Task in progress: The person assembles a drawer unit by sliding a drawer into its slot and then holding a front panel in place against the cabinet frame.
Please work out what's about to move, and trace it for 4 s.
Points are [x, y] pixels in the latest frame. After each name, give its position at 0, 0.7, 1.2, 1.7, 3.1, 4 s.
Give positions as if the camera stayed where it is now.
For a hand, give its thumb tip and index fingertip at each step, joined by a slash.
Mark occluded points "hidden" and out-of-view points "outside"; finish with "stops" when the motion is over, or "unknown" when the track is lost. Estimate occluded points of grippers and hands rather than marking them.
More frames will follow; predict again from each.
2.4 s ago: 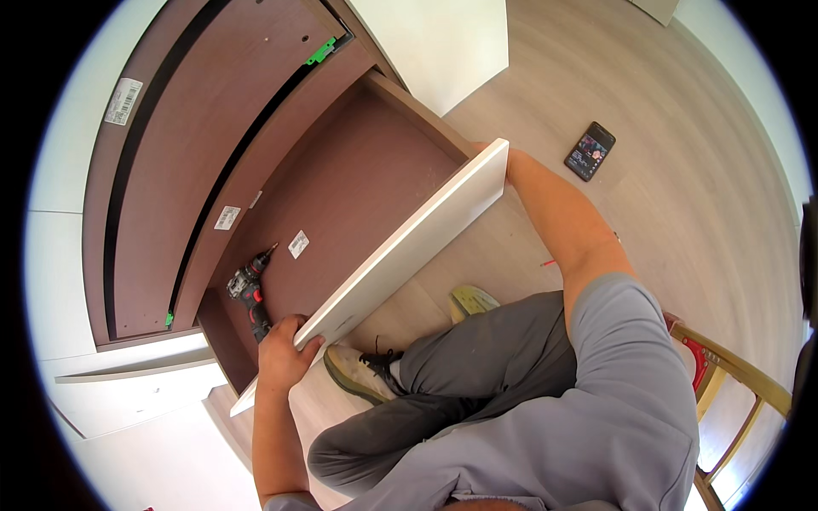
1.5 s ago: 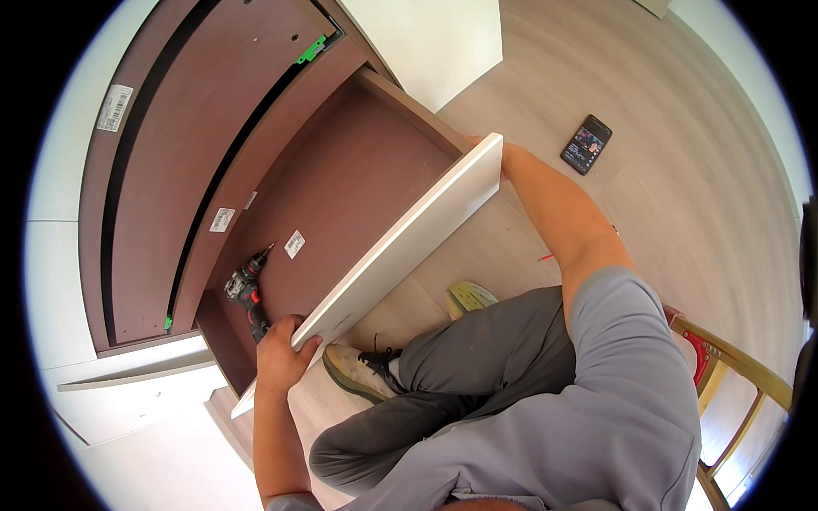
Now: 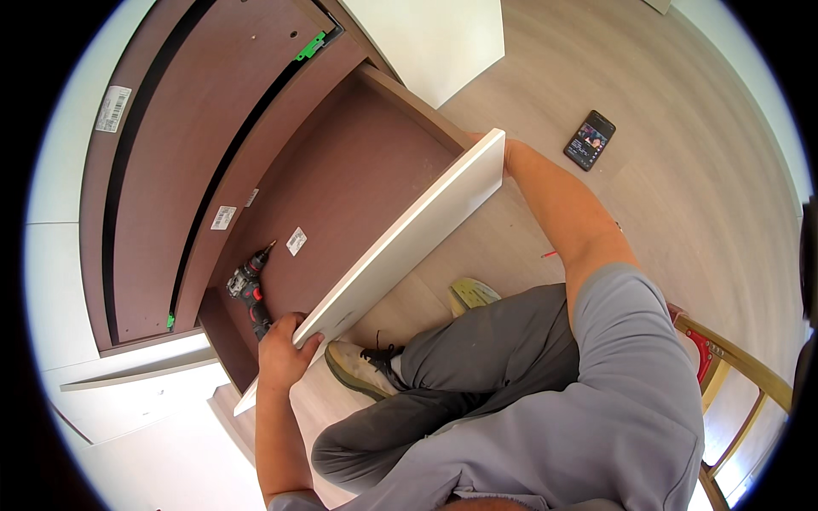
brown drawer with white front panel: [383, 252] [385, 251] [373, 245] [298, 208] [291, 199] [291, 199]
left hand: [318, 337]/[303, 321] [318, 337]/[304, 322] [308, 328]/[292, 315] [318, 290]/[302, 264] [397, 366]/[391, 346] [288, 226]/[250, 189]
right hand: [450, 128]/[441, 151] [450, 150]/[447, 142] [458, 131]/[453, 138] [485, 146]/[485, 144] [482, 150]/[482, 149] [482, 154]/[481, 150]

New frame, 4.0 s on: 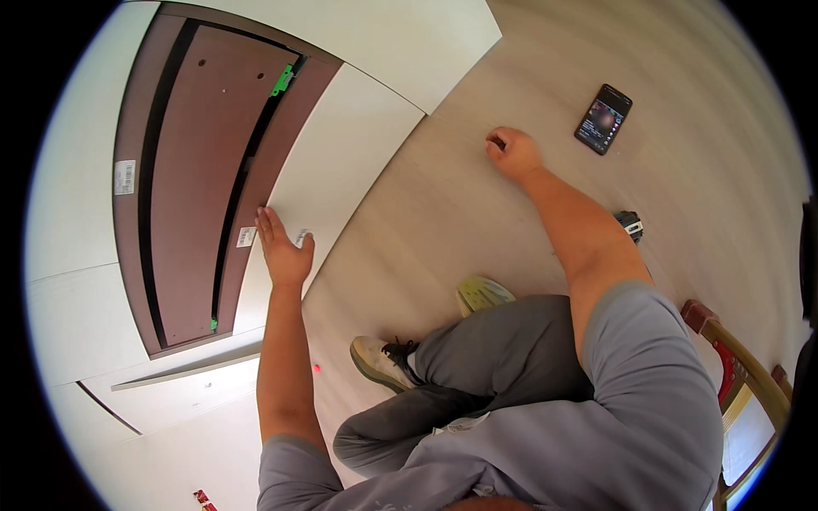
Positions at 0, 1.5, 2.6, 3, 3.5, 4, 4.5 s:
left hand: [307, 236]/[268, 207] [369, 292]/[362, 281] [376, 276]/[377, 263] [384, 262]/[389, 254] [312, 308]/[309, 302] [303, 317]/[300, 312] [307, 327]/[305, 318]
right hand: [490, 145]/[490, 140] [544, 255]/[549, 230] [304, 236]/[260, 225] [297, 235]/[256, 222] [296, 245]/[259, 235] [295, 246]/[264, 238] [283, 243]/[258, 229]

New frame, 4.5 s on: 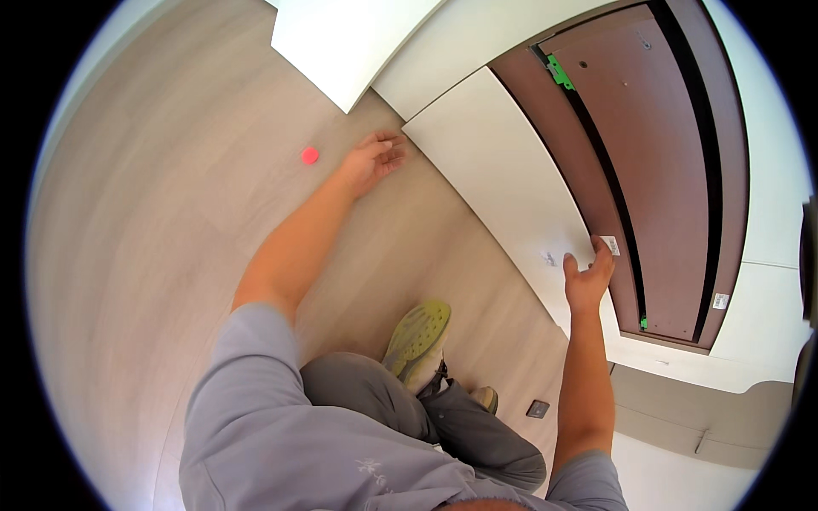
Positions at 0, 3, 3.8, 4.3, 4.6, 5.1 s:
brown drawer with white front panel: [532, 224] [470, 285] [474, 281] [468, 259] [510, 222] [534, 204]
right hand: [570, 257]/[594, 237] [500, 322]/[522, 310] [498, 320]/[521, 308] [510, 302]/[532, 291] [541, 247]/[572, 229] [552, 217]/[567, 186]

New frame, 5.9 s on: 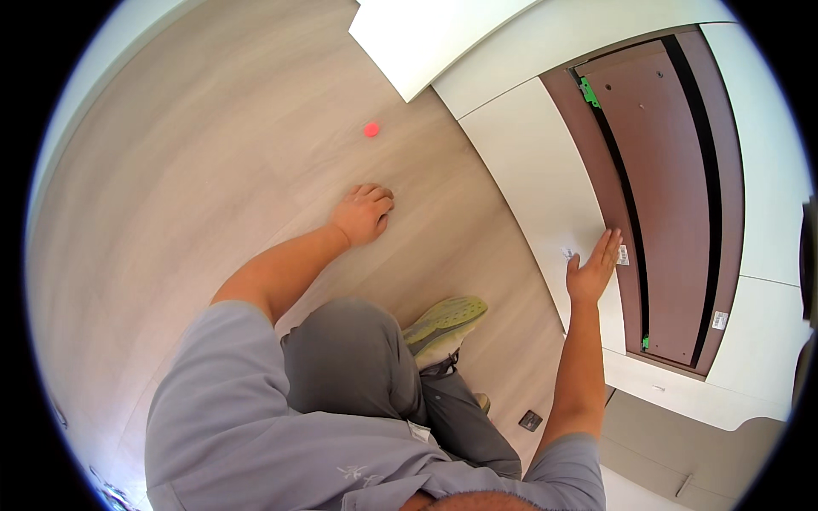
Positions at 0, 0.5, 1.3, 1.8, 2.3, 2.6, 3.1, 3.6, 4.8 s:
brown drawer with white front panel: [562, 224] [562, 224] [562, 224] [562, 224] [562, 224] [557, 232] [532, 266] [537, 268] [561, 243]
left hand: [383, 216]/[388, 208] [374, 216]/[382, 202] [521, 264]/[525, 246] [566, 258]/[570, 242] [589, 256]/[613, 250] [584, 249]/[607, 237] [562, 290]/[581, 280] [555, 300]/[581, 289] [421, 299]/[427, 272]
right hand: [577, 255]/[607, 225] [529, 344]/[550, 314] [447, 437]/[470, 404] [460, 459]/[484, 428] [462, 464]/[486, 431] [460, 454]/[483, 420] [451, 447]/[473, 416] [453, 410]/[467, 388] [452, 402]/[465, 390]

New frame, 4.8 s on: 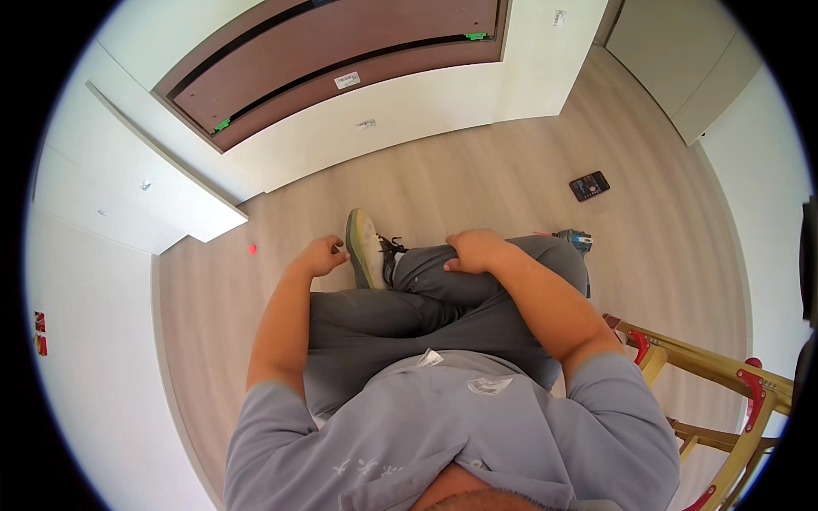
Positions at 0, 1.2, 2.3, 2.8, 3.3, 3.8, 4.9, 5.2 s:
left hand: [347, 256]/[339, 243] [351, 262]/[343, 252] [323, 393]/[302, 382] [330, 401]/[311, 387] [333, 401]/[311, 385] [288, 367]/[280, 365] [369, 124]/[372, 88] [364, 125]/[365, 86]
right hand: [448, 268]/[456, 248] [447, 266]/[455, 246] [440, 263]/[464, 228] [410, 242]/[422, 199] [402, 238]/[410, 204] [387, 261]/[385, 239] [420, 243]/[407, 220] [416, 243]/[402, 222]

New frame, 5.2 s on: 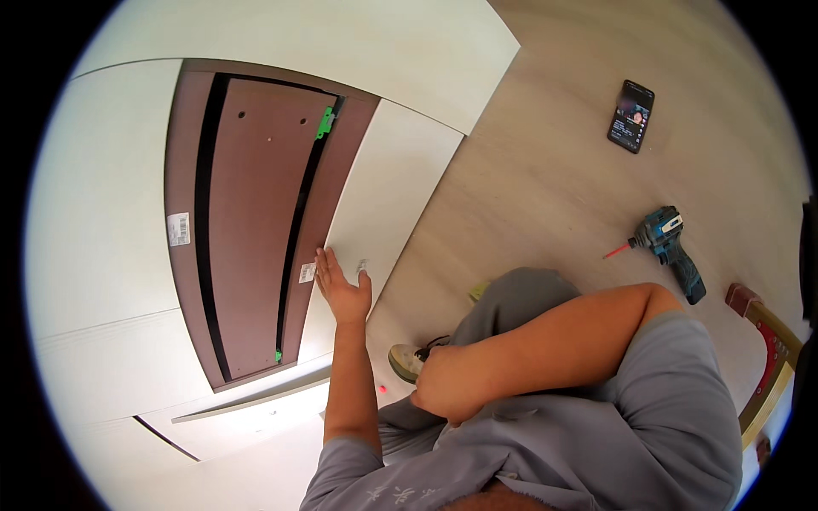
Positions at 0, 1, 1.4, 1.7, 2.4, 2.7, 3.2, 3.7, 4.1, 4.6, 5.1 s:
left hand: [362, 275]/[326, 249] [400, 367]/[381, 343] [401, 375]/[390, 348] [402, 372]/[389, 345] [406, 359]/[392, 336] [397, 357]/[381, 335] [321, 352]/[320, 345] [262, 342]/[260, 345] [264, 344]/[263, 345] [340, 345]/[341, 343] [433, 351]/[426, 336]
right hand: [462, 421]/[444, 398] [394, 109]/[426, 82] [448, 120]/[467, 110] [461, 135]/[473, 123] [462, 307]/[451, 286] [460, 320]/[444, 296] [470, 341]/[461, 321] [458, 347]/[448, 327] [449, 353]/[439, 334] [448, 350]/[435, 332] [331, 151]/[338, 137]

